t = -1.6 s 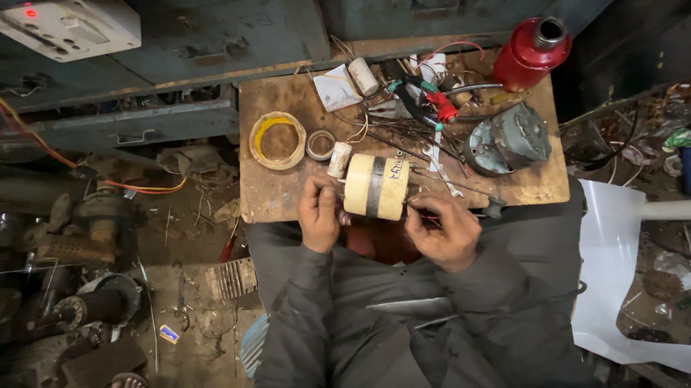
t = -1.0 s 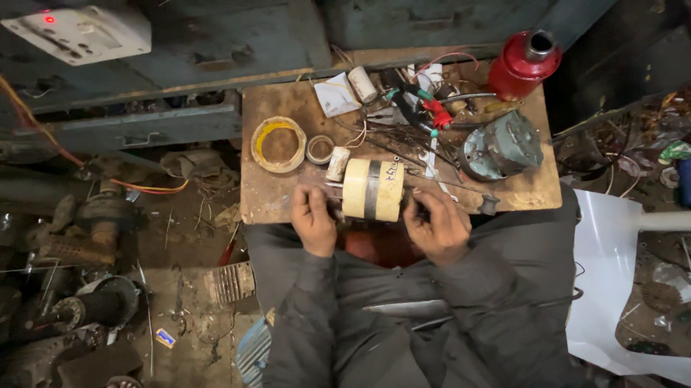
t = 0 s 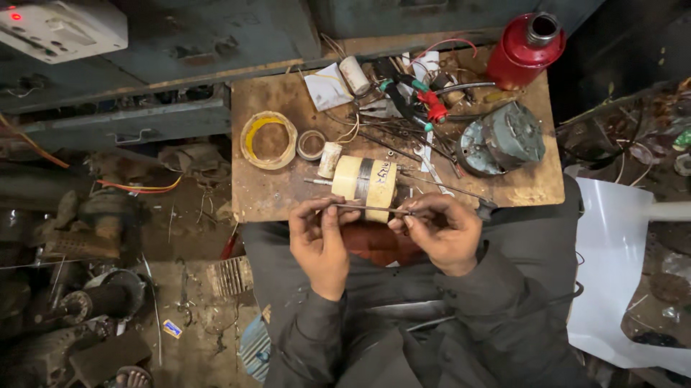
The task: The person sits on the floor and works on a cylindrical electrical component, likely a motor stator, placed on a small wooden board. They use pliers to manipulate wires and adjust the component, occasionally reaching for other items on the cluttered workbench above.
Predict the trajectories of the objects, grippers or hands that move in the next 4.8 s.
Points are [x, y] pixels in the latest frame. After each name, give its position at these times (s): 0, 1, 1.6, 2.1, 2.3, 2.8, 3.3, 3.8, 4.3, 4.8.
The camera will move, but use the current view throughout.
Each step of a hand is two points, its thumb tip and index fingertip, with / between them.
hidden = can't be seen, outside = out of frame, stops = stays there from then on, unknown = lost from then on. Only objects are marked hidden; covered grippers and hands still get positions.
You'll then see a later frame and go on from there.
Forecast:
cream cylindrical motor with metal rod bracket: [364, 185] [364, 185] [364, 185] [364, 185] [364, 185] [375, 196] [364, 190] [367, 191] [370, 191] [393, 186]
long thin dark bolt: [367, 208] [381, 217] [337, 163] [306, 124] [295, 110] stops
small silver wrench: [434, 175] [434, 175] [434, 175] [434, 175] [434, 175] [438, 176] [440, 185] [448, 204] [427, 206] [419, 207]
left hand: [333, 208]/[326, 201] [353, 222]/[342, 217] [274, 105]/[260, 98] [316, 133]/[293, 120] [314, 135]/[305, 123] [391, 217]/[384, 157] [384, 214]/[377, 154] [380, 212]/[379, 160] [381, 213]/[383, 162] [394, 205]/[396, 159]
right hand: [412, 219]/[415, 208] [412, 223]/[418, 208] [340, 281]/[369, 269] [357, 262]/[379, 258] [404, 226]/[419, 237] [451, 196]/[457, 182] [446, 194]/[454, 185] [451, 204]/[448, 199] [448, 201]/[445, 195] [464, 238]/[440, 207]

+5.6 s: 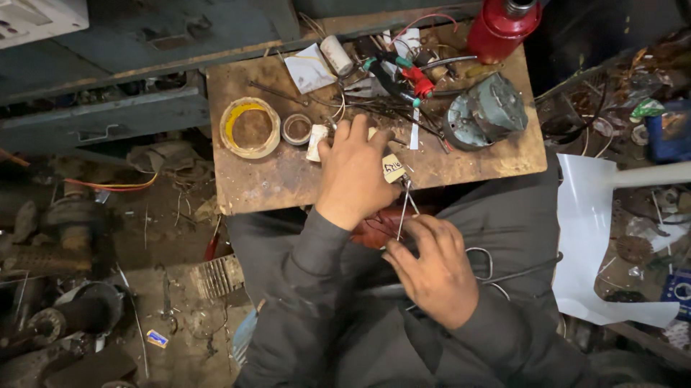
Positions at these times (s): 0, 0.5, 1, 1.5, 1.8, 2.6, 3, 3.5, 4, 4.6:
small silver wrench: [403, 213] [411, 212] [419, 210] [427, 213] [454, 196] [441, 186] [416, 193] [424, 190] [431, 187] [433, 191]
left hand: [391, 189]/[389, 136] [394, 183]/[392, 143] [404, 186]/[399, 143] [408, 182]/[400, 143] [399, 190]/[400, 145] [397, 191]/[398, 146] [393, 188]/[394, 144] [393, 185]/[393, 142] [398, 178]/[383, 136] [393, 178]/[380, 141]
right hand: [392, 257]/[391, 239] [400, 251]/[398, 242] [410, 257]/[410, 245] [427, 238]/[436, 217] [482, 207]/[480, 195] [467, 184]/[468, 178] [434, 209]/[425, 201] [423, 204]/[436, 185] [418, 183]/[428, 177] [418, 189]/[429, 170]

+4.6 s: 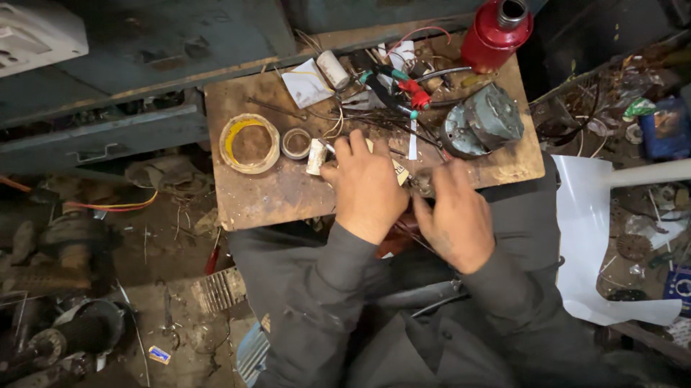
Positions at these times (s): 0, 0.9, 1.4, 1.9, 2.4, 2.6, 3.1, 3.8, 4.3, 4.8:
small silver wrench: [432, 199] [434, 205] [425, 204] [432, 210] [438, 205] [441, 203] [442, 200] [452, 201] [454, 200] [459, 196]
left hand: [392, 186]/[378, 150] [402, 189]/[382, 151] [398, 189]/[383, 149] [401, 187]/[383, 150] [402, 189]/[383, 152] [401, 188]/[383, 151] [400, 186]/[377, 149] [404, 191]/[380, 149] [408, 191]/[378, 137] [408, 191]/[381, 136]
right hand: [417, 197]/[427, 178] [417, 195]/[436, 189] [412, 193]/[425, 183] [419, 194]/[432, 175] [420, 193]/[433, 184] [423, 194]/[428, 192] [422, 193]/[427, 188] [424, 193]/[434, 185] stops

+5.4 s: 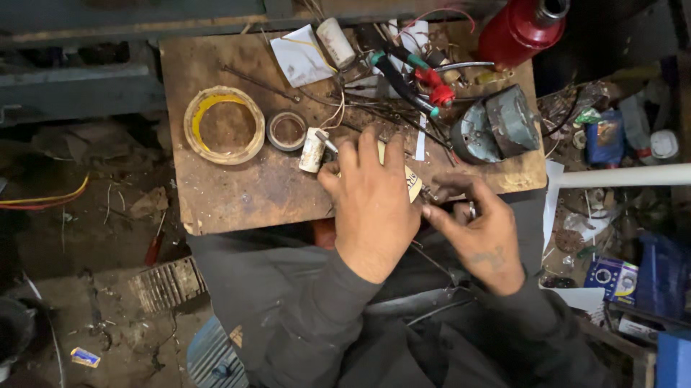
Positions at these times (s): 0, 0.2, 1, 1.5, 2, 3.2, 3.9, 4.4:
cream cylindrical motor with metal rod bracket: [411, 181] [411, 183] [409, 184] [410, 184] [410, 184] [407, 186] [364, 164] [364, 164]
small silver wrench: [471, 211] [466, 213] [469, 214] [470, 218] [469, 217] [490, 241] [429, 320] [436, 362]
left hand: [413, 202]/[396, 136] [412, 202]/[396, 139] [413, 203]/[399, 140] [412, 203]/[399, 142] [412, 201]/[399, 142] [410, 202]/[408, 141] [368, 257]/[391, 250] [294, 240]/[300, 210]
right hand: [430, 212]/[440, 182] [433, 202]/[435, 196] [430, 207]/[439, 201] [429, 208]/[438, 198] [429, 201]/[434, 186] [450, 224]/[456, 210] [397, 285]/[404, 271] [396, 344]/[396, 328]

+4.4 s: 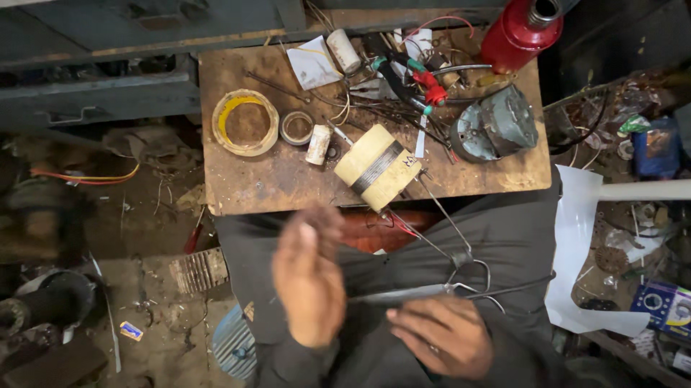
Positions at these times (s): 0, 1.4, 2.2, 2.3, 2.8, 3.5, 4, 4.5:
cream cylindrical motor with metal rod bracket: [377, 167] [377, 167] [382, 163] [382, 162] [378, 172] [385, 169] [389, 168] [398, 169]
small silver wrench: [434, 348] [463, 323] [471, 320] [468, 319] [480, 314] [432, 196] [427, 197] [452, 200]
left hand: [307, 228]/[315, 203] [292, 107]/[301, 95] [403, 221]/[350, 155] [402, 212]/[352, 152] [380, 213]/[374, 147] [393, 203]/[395, 150] [396, 203]/[399, 150] [397, 201]/[410, 148]
right hand: [398, 330]/[397, 313] [441, 311]/[437, 299] [448, 309]/[451, 298] [446, 313]/[454, 302] [473, 310]/[470, 290] [467, 195]/[468, 185] [459, 192]/[458, 185] [464, 193]/[471, 187]

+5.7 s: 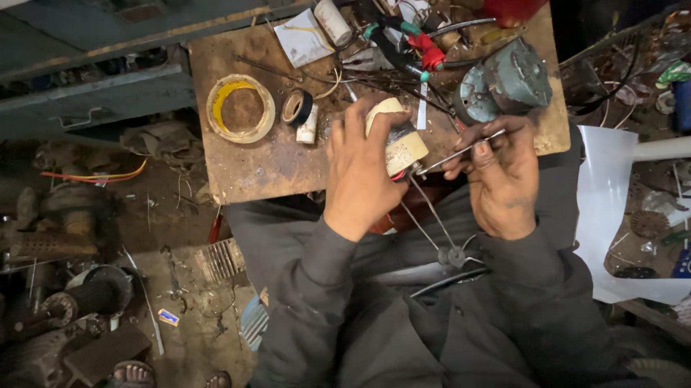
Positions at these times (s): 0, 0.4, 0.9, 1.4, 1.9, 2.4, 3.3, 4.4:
small silver wrench: [459, 153] [457, 160] [425, 192] [436, 186] [475, 169] [446, 163] [455, 187] [452, 196]
left hand: [399, 179]/[400, 116] [403, 184]/[401, 118] [404, 174]/[405, 114] [401, 174]/[402, 116] [404, 175]/[403, 114] [404, 176]/[406, 116] [408, 174]/[405, 116] [416, 168]/[404, 112]
right hand: [479, 146]/[489, 134] [475, 144]/[492, 137] [414, 247]/[401, 223] [440, 240]/[435, 229] [510, 175]/[518, 164] [470, 163]/[474, 150] [430, 187]/[441, 169] [422, 170]/[453, 172]

